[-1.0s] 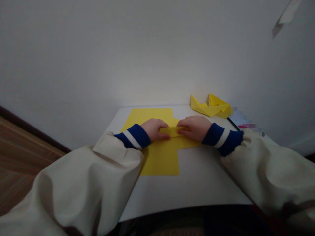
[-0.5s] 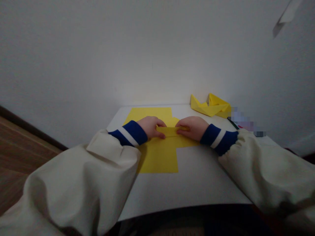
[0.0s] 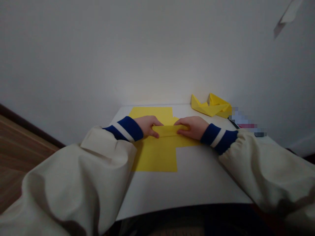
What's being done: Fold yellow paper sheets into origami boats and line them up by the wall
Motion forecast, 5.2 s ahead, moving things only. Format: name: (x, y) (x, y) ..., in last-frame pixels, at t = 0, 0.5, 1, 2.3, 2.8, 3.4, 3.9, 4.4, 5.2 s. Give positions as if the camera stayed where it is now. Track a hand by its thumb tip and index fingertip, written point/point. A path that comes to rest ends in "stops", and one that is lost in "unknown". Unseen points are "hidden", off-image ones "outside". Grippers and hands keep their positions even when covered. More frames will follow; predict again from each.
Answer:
folded yellow paper: (170, 132) (170, 132) (175, 131) (177, 133) (176, 134) (177, 133) (178, 134) (174, 135) (173, 135)
left hand: (158, 137)/(164, 132) (153, 139)/(164, 130) (173, 133)/(168, 127) (168, 137)/(180, 136) (167, 138)/(179, 138) (172, 140)/(181, 137) (169, 140)/(176, 138) (161, 139)/(165, 139) (150, 139)/(160, 132)
right hand: (178, 131)/(174, 126) (178, 132)/(172, 124) (178, 133)/(171, 121) (191, 135)/(195, 133) (197, 136)/(200, 133) (179, 138)/(186, 134) (182, 137)/(189, 132) (192, 137)/(200, 133) (198, 137)/(202, 132)

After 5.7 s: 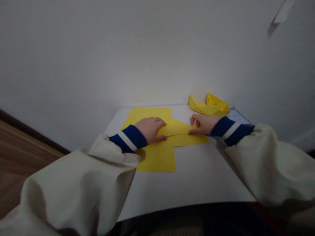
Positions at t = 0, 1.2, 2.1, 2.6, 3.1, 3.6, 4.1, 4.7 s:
folded yellow paper: (174, 131) (180, 127) (164, 100) (172, 109) (178, 128) (176, 132) (179, 132) (177, 128)
left hand: (166, 137)/(165, 125) (168, 124)/(170, 120) (169, 111)/(169, 107) (157, 104)/(163, 100) unknown
right hand: (188, 133)/(193, 126) (188, 123)/(181, 114) (183, 121)/(183, 118) (185, 117)/(181, 116) (188, 122)/(186, 123) (189, 127)/(186, 122) (190, 124)/(187, 123) (187, 137)/(180, 134)

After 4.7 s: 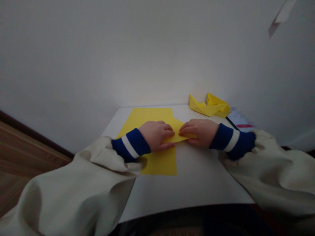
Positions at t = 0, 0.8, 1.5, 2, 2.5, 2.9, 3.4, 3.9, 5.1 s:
left hand: (175, 144)/(175, 136) (168, 135)/(163, 133) (172, 134)/(166, 134) (169, 137)/(166, 133) (162, 138)/(157, 134) (155, 141)/(153, 134) (172, 134)/(166, 132) (168, 133)/(162, 130) (172, 137)/(175, 127)
right hand: (187, 140)/(180, 137) (188, 132)/(190, 133) (181, 134)/(180, 128) (179, 133)/(182, 132) (179, 134)/(180, 131) (179, 134)/(180, 131) (179, 134)/(181, 132) (184, 137)/(186, 134) (193, 138)/(196, 135)

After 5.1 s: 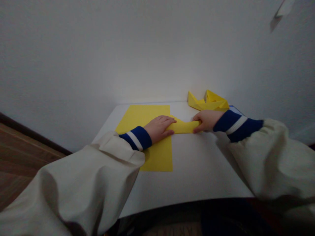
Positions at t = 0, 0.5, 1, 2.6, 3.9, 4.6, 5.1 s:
folded yellow paper: (177, 127) (177, 127) (175, 127) (171, 126) (176, 118) (178, 117) (178, 118)
left hand: (173, 132)/(175, 122) (172, 132)/(174, 123) (171, 131)/(173, 121) (151, 134)/(158, 124) (167, 121)/(166, 111) (167, 129)/(169, 124) (172, 131)/(171, 126)
right hand: (194, 132)/(197, 129) (197, 132)/(201, 131) (190, 134)/(182, 127) unknown

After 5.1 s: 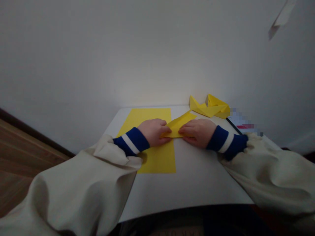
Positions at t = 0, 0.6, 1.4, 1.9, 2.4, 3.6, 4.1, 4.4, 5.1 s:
folded yellow paper: (177, 125) (178, 123) (181, 119) (181, 120) (180, 120) (183, 123) (182, 132) stops
left hand: (170, 139)/(170, 133) (171, 138)/(172, 135) (165, 136)/(174, 130) (167, 137)/(175, 129) (165, 136)/(174, 129) (171, 138)/(178, 130) (169, 141)/(178, 131) (168, 141)/(180, 133) (170, 136)/(177, 132)
right hand: (185, 138)/(181, 135) (178, 138)/(177, 137) (176, 136)/(176, 133) (176, 137)/(167, 140) (180, 139)/(175, 143) (181, 137)/(182, 138) (187, 127)/(180, 116) (188, 126)/(184, 125) (188, 126)/(190, 124)

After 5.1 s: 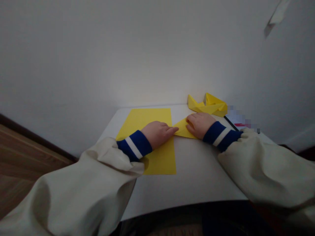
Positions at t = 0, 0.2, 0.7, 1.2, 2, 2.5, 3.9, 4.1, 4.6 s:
folded yellow paper: (182, 129) (179, 128) (176, 118) (174, 124) (175, 134) (176, 134) (178, 136) stops
left hand: (169, 134)/(176, 130) (167, 130)/(173, 126) (163, 124)/(166, 112) (166, 132)/(178, 130) (171, 135)/(169, 135) (174, 138)/(174, 136) (174, 142)/(176, 142) (174, 143)/(177, 142) (174, 143)/(179, 142)
right hand: (187, 124)/(189, 123) (181, 127)/(185, 124) (185, 121)/(184, 112) (185, 127)/(181, 118) (181, 148)/(178, 137) (182, 137)/(184, 137) (185, 134)/(185, 133) (182, 138)/(184, 134) (185, 139)/(187, 137)

